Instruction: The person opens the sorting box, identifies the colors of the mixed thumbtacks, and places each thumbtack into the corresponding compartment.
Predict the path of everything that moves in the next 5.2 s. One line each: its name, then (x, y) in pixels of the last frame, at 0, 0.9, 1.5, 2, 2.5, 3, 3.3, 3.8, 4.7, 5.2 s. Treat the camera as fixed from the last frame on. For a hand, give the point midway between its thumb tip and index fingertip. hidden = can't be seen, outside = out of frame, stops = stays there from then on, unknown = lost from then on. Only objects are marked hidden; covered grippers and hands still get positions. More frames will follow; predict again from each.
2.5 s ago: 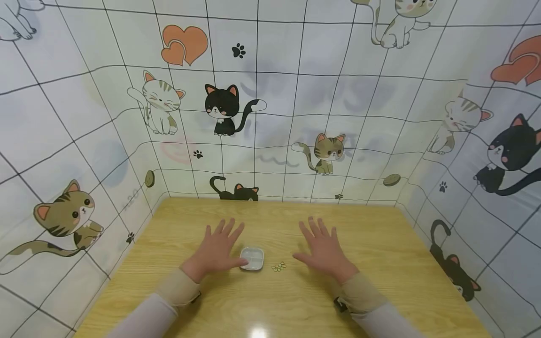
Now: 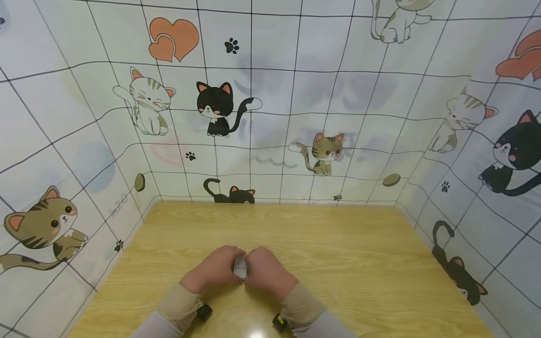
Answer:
right hand: (252, 274) (251, 277) (246, 274) (251, 273) (253, 263) (253, 254) (255, 250) (258, 243) (258, 241) (264, 238)

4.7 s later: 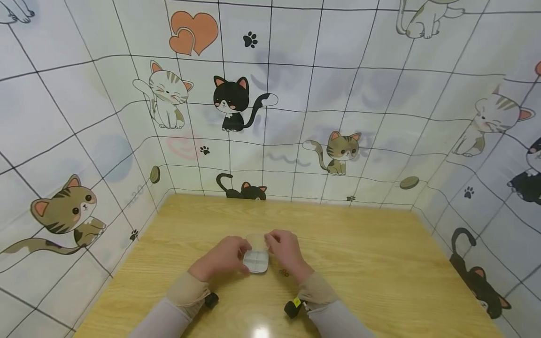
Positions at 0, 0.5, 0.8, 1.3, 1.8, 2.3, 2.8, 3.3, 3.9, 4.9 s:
right hand: (268, 238) (274, 235) (291, 234) (300, 247) (298, 254) (294, 263) (293, 267) (294, 268) (295, 269) (298, 271)

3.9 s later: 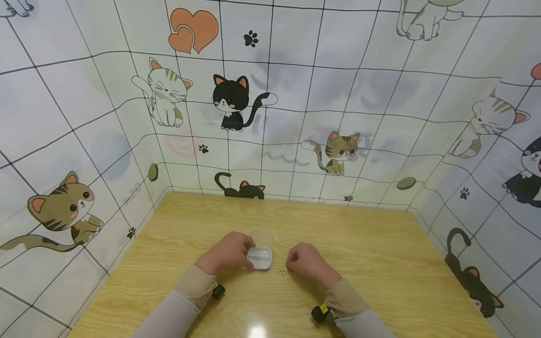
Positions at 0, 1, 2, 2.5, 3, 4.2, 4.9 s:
red thumbtack: hidden (289, 266) (292, 259) (292, 254) (292, 248) (299, 241) (299, 240)
right hand: (293, 268) (296, 270) (297, 263) (297, 256) (296, 250) (301, 243) (302, 242)

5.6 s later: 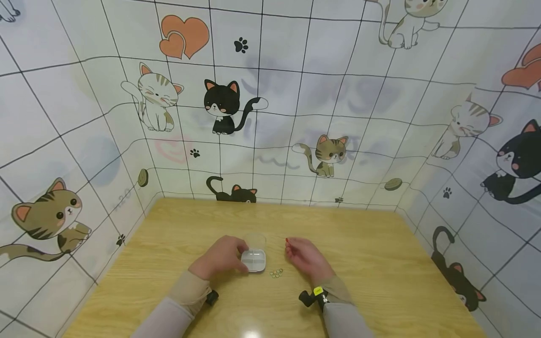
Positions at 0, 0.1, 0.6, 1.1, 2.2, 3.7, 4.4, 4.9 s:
red thumbtack: (287, 239) (284, 239) (262, 238) (253, 243) (250, 251) stops
right hand: (290, 241) (286, 240) (264, 240) (257, 243) (255, 250) (275, 251) (285, 268) (284, 268)

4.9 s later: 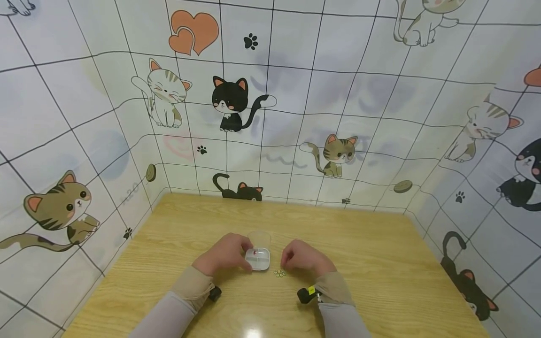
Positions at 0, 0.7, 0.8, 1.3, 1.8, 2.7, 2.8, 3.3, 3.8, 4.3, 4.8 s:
dark brown thumbtack: (283, 268) (280, 263) (279, 262) (278, 259) (278, 258) (282, 236) (283, 236) (285, 232) stops
right hand: (288, 268) (285, 264) (284, 263) (283, 259) (282, 258) (286, 238) (287, 236) (289, 231) stops

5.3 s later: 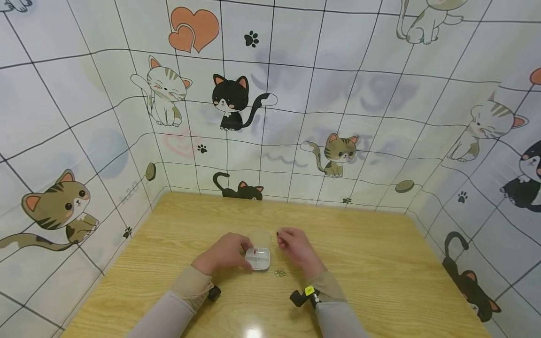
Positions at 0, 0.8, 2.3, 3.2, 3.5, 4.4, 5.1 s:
dark brown thumbtack: (277, 233) (267, 238) (264, 248) (258, 252) stops
right hand: (280, 234) (270, 238) (267, 250) (273, 251) (280, 256) (284, 270) (285, 264)

